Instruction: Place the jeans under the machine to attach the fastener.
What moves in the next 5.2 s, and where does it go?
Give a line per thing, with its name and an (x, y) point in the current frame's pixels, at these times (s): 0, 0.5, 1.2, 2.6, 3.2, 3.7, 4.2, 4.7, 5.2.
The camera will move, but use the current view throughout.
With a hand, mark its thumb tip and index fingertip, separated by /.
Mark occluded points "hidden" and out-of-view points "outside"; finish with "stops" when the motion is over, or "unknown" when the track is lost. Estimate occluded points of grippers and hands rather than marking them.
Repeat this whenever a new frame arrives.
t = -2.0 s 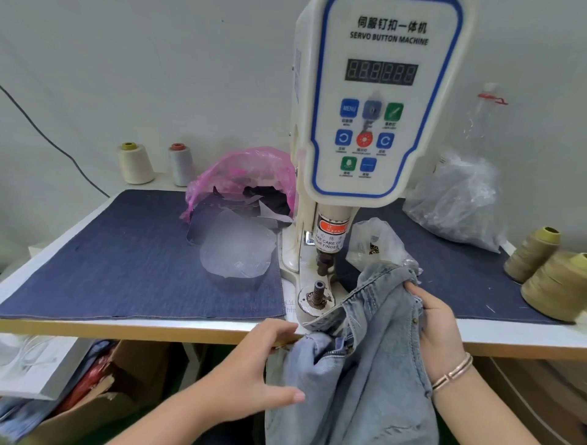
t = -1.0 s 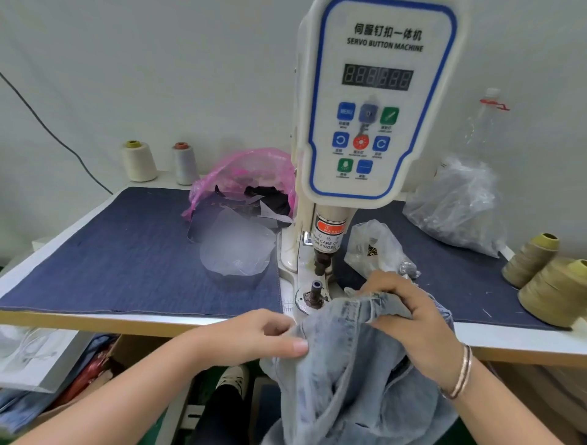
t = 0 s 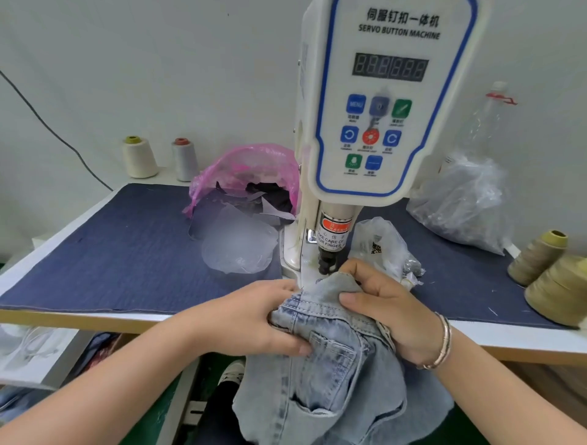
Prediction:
light blue jeans: (330, 372) (336, 371) (329, 356) (310, 349) (305, 349) (317, 352) (323, 351) (305, 343) (305, 343)
left hand: (310, 345)/(318, 324) (314, 347)/(310, 338) (296, 300)/(300, 289) (264, 290)/(252, 302) (252, 274)/(246, 291) (326, 310)/(314, 248) (292, 333)/(314, 304) (280, 287)/(278, 264) (279, 284)/(278, 269)
right hand: (340, 299)/(337, 290) (337, 315)/(323, 308) (321, 288)/(314, 306) (332, 262)/(321, 268) (337, 262)/(333, 261) (335, 265)/(323, 268) (329, 266)/(318, 275) (329, 262)/(321, 265) (329, 261)/(323, 264)

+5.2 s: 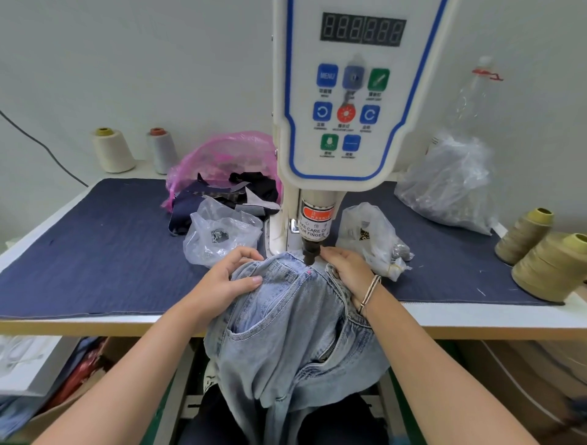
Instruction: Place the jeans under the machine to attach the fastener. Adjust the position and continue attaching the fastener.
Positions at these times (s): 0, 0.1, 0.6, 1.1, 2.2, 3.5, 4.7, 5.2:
light blue jeans: (293, 335) (293, 335) (293, 334) (301, 358) (297, 357) (295, 365) (267, 355) (265, 358)
left hand: (264, 277)/(263, 261) (262, 278)/(262, 261) (264, 274)/(268, 259) (286, 284)/(275, 291) (282, 283)/(261, 297) (279, 280)/(259, 294) (268, 281)/(268, 284) (270, 283)/(265, 291)
right hand: (316, 250)/(310, 254) (316, 250)/(309, 253) (316, 251)/(307, 258) (371, 236)/(362, 245) (360, 236)/(363, 234) (310, 268)/(317, 270) (227, 231)/(228, 230) (224, 229)/(221, 235)

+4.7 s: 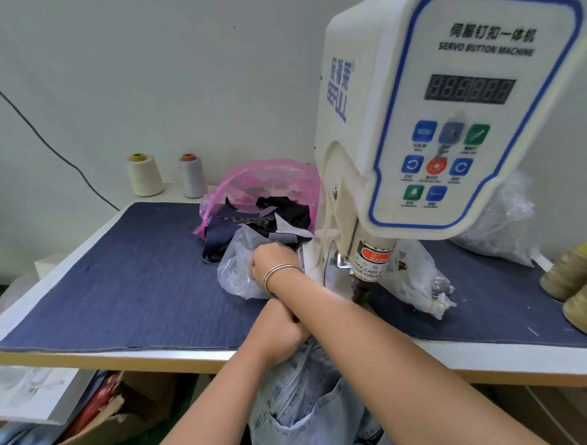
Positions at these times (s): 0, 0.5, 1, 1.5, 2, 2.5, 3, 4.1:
light blue jeans: (312, 399) (312, 404) (324, 412) (338, 412) (337, 412) (339, 411) (350, 400) (354, 363)
left hand: (309, 317)/(307, 319) (313, 319)/(308, 327) (320, 312)/(300, 327) (321, 312)/(297, 326) (321, 313)/(298, 328) (323, 313)/(300, 328) (347, 334)/(333, 326) (336, 298)/(335, 294)
right hand: (261, 259)/(260, 258) (258, 258)/(255, 264) (333, 350)/(332, 344) (360, 306)/(368, 293) (349, 307)/(352, 307) (362, 313)/(355, 307) (370, 308)/(354, 308) (376, 263)/(364, 249)

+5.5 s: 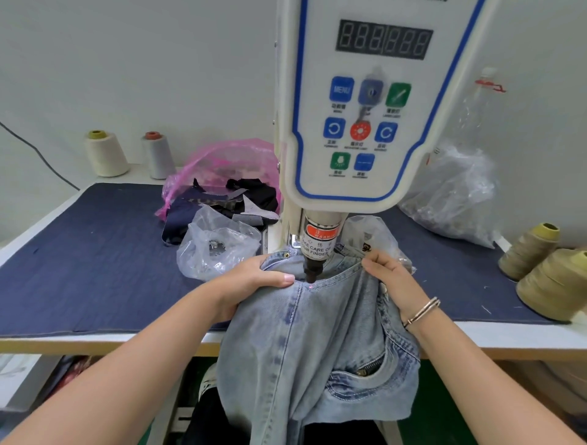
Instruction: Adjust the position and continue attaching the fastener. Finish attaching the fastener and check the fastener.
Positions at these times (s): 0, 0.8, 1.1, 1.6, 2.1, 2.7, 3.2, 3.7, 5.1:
light blue jeans: (316, 344) (315, 348) (315, 347) (315, 352) (304, 378) (289, 367) (290, 388) (290, 387) (286, 397)
small metal rivet: hidden hidden hidden (305, 300) (264, 408) (239, 400) (241, 418) stops
left hand: (295, 284)/(302, 269) (287, 289)/(298, 275) (286, 288)/(299, 276) (287, 296)/(300, 280) (279, 318)/(291, 312) (243, 301)/(243, 306) (254, 316)/(249, 323) stops
right hand: (359, 262)/(363, 268) (356, 264)/(360, 270) (355, 263)/(358, 270) (358, 267)/(364, 272) (325, 333)/(308, 287) (364, 250)/(359, 254) (367, 255)/(373, 251) (379, 241)/(379, 259) (318, 285)/(305, 286)

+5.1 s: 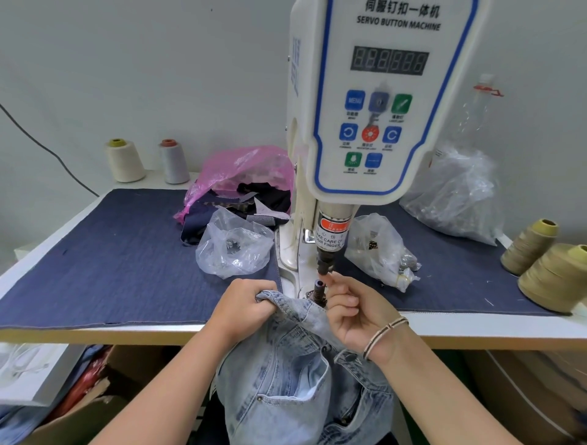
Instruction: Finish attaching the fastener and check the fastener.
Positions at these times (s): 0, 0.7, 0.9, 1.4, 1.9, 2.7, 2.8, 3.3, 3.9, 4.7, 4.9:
light blue jeans: (301, 381) (281, 381) (274, 374) (272, 379) (271, 380) (275, 384) (283, 378) (291, 379) (291, 375) (306, 392) (326, 389)
left hand: (268, 305)/(263, 310) (269, 299)/(274, 295) (265, 302)/(262, 307) (268, 302)/(252, 304) (266, 303)/(251, 302) (270, 304)/(265, 311) (267, 304)/(259, 309) (267, 306)/(262, 311) (266, 305)/(257, 308) (290, 347)/(305, 325) (310, 380)/(290, 351)
right hand: (330, 276)/(318, 277) (241, 248)/(226, 249) (236, 241)/(233, 243) (243, 239)/(241, 240) (238, 240)/(238, 240) (266, 298)/(276, 298) (305, 293)/(311, 296) (312, 275)/(316, 285) (331, 290)/(326, 293) (297, 346)/(306, 349) (301, 322)/(338, 335)

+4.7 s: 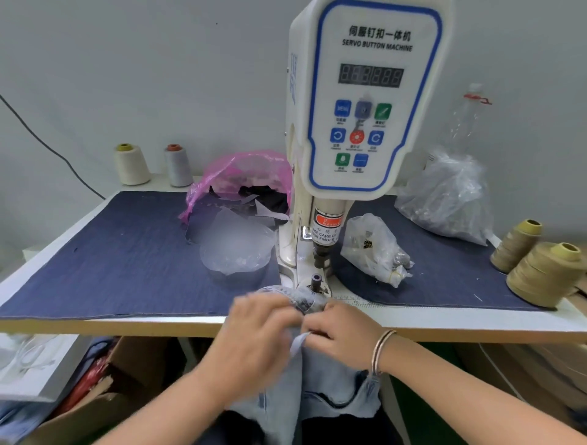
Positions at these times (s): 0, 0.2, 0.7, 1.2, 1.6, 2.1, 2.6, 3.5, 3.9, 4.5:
light blue jeans: (303, 376) (320, 370) (333, 375) (326, 353) (326, 352) (325, 351) (323, 352) (304, 369) (298, 337) (301, 324)
small metal rivet: hidden hidden hidden hidden hidden hidden (316, 277) (270, 331) hidden hidden
left hand: (288, 335)/(302, 313) (305, 361)/(287, 336) (299, 307)/(286, 332) (300, 284)/(295, 304) (294, 276)/(288, 289) (289, 281)/(283, 289) (290, 282)/(285, 289) unknown
right hand: (294, 335)/(303, 339) (297, 309)/(332, 321) (352, 309)/(349, 332) (344, 269)/(351, 292) (336, 270)/(342, 290) (338, 270)/(350, 290) (339, 270)/(351, 291) (294, 279)/(298, 293) (316, 312)/(324, 261) (350, 285)/(357, 266)

